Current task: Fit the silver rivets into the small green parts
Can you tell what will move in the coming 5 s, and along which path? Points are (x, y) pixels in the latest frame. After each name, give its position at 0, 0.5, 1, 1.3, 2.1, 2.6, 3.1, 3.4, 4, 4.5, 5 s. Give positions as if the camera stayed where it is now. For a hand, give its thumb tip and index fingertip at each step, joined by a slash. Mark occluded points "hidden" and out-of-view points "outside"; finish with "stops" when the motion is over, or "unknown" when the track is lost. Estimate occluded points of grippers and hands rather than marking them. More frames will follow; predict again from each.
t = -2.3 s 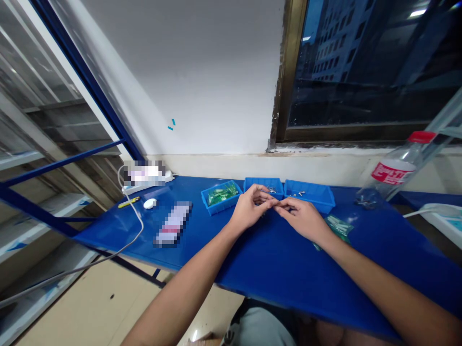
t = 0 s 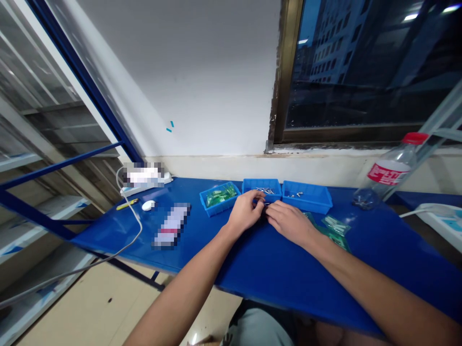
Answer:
thin silver rivet: hidden hidden hidden (270, 201) (273, 201) (271, 204) (271, 202) (270, 203) (283, 195) hidden hidden
left hand: (261, 202)/(268, 198) (262, 203)/(268, 200) (262, 204)/(268, 201) (264, 208)/(274, 201) (273, 205)/(275, 202) (269, 210)/(271, 208) (272, 204)/(271, 207) (269, 207)/(273, 204) (269, 209)/(270, 204) (269, 216)/(276, 215) (266, 216)/(271, 212)
right hand: (269, 217)/(267, 220) (271, 215)/(266, 219) (270, 214)/(264, 217) (274, 205)/(268, 202) (277, 205)/(273, 204) (273, 206)/(272, 204) (275, 207)/(272, 207) (274, 206)/(271, 205) (286, 198)/(283, 197) (288, 196)/(286, 192) (281, 202)/(278, 198)

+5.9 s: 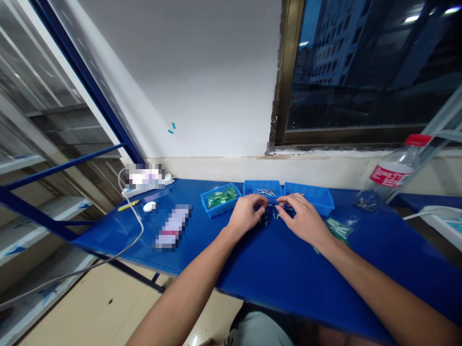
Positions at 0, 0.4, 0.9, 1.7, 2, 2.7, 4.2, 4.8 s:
thin silver rivet: (271, 204) (275, 205) (276, 205) (275, 205) (274, 204) (277, 203) (272, 191) hidden
left hand: (264, 208)/(270, 205) (277, 207)/(275, 202) (280, 209)/(280, 207) (271, 206)/(271, 189) (275, 202)/(276, 203) (276, 207)/(275, 199) (263, 192)/(270, 190) (262, 192)/(268, 193)
right hand: (279, 207)/(276, 205) (276, 210)/(276, 207) (280, 209)/(277, 209) (277, 207)/(274, 211) (276, 207)/(274, 209) (281, 203)/(278, 203) (274, 197)/(272, 202) (261, 228)/(248, 226)

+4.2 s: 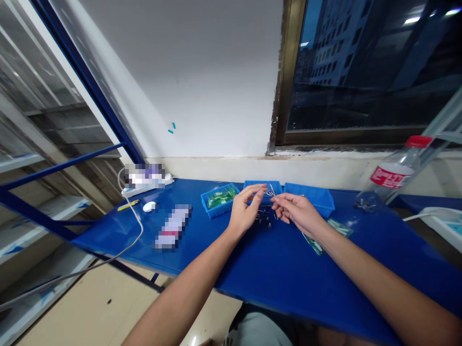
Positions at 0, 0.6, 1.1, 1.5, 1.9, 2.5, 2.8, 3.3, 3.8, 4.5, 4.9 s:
left hand: (264, 192)/(271, 191) (263, 192)/(268, 193) (266, 194)/(271, 198) (267, 198)/(270, 195) (273, 208)/(278, 204) (277, 208)/(278, 211) (272, 210)/(276, 209) (272, 210)/(275, 208) (274, 206)/(275, 209) (271, 212)/(273, 200) (285, 233)/(289, 217)
right hand: (275, 198)/(272, 202) (262, 229)/(249, 226) (271, 220)/(263, 221) (277, 209)/(265, 207) (276, 206)/(278, 203) (279, 209)/(274, 206) (278, 208)/(273, 206) (277, 207)/(274, 207) (278, 209)/(275, 207) (277, 210)/(276, 207) (298, 196)/(294, 190)

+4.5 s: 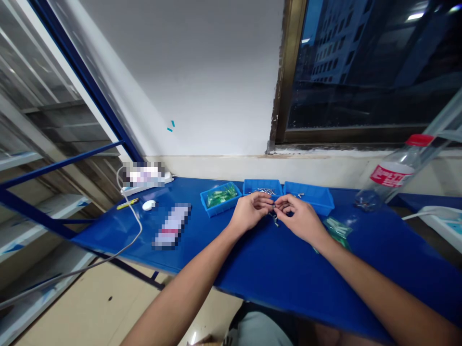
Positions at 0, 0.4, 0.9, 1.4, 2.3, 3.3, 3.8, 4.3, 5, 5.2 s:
left hand: (270, 211)/(272, 199) (284, 232)/(289, 216) (271, 217)/(279, 214) (264, 214)/(274, 212) (265, 205)/(271, 205) (279, 208)/(275, 196) (279, 209)/(280, 207) (271, 214)/(275, 208) (279, 206)/(278, 213) (281, 209)/(278, 212)
right hand: (277, 209)/(275, 206) (298, 195)/(293, 189) (293, 198)/(288, 194) (288, 200)/(284, 197) (286, 201)/(282, 197) (279, 210)/(271, 206) (281, 208)/(275, 208) (279, 209)/(274, 205) (279, 209)/(275, 209) (278, 210)/(276, 211)

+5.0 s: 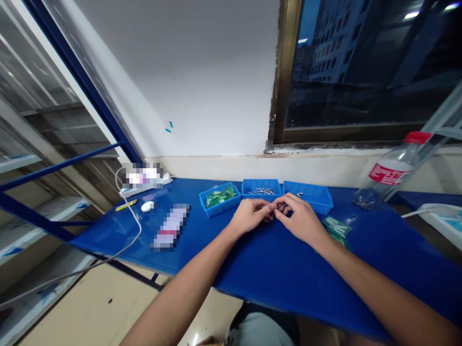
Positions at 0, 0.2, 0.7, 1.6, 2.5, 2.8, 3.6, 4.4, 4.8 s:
thin silver rivet: (274, 205) (274, 206) (273, 204) (273, 204) (274, 206) (272, 206) (288, 194) hidden hidden
left hand: (277, 206)/(277, 213) (279, 209)/(277, 212) (275, 210)/(275, 206) (271, 210)/(273, 200) (273, 210)/(274, 208) (268, 214)/(272, 205) (275, 220)/(278, 211) (264, 214)/(271, 212) (267, 206)/(272, 205)
right hand: (277, 209)/(274, 209) (277, 209)/(275, 210) (275, 210)/(271, 208) (277, 211)/(271, 207) (279, 209)/(272, 209) (274, 209)/(272, 208) (290, 195)/(288, 194) (292, 195)/(294, 195) (285, 200)/(283, 198)

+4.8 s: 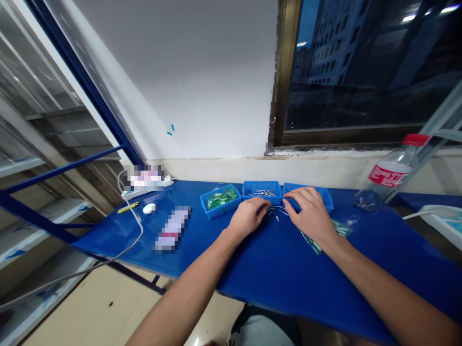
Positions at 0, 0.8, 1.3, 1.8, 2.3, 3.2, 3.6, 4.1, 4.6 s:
thin silver rivet: (269, 206) (273, 207) (276, 207) (272, 206) (275, 207) (285, 197) hidden hidden hidden
left hand: (268, 208)/(272, 207) (272, 215)/(277, 202) (276, 210)/(276, 197) (271, 213)/(275, 208) (275, 207)/(275, 213) (277, 218)/(278, 211) (269, 217)/(277, 217) (264, 216)/(274, 214) (266, 216)/(273, 215)
right hand: (286, 202)/(283, 200) (277, 210)/(275, 209) (280, 210)/(274, 209) (277, 209)/(274, 208) (279, 209)/(275, 208) (288, 200)/(282, 197) (295, 197)/(296, 193) (290, 199)/(290, 198) (284, 202)/(283, 201)

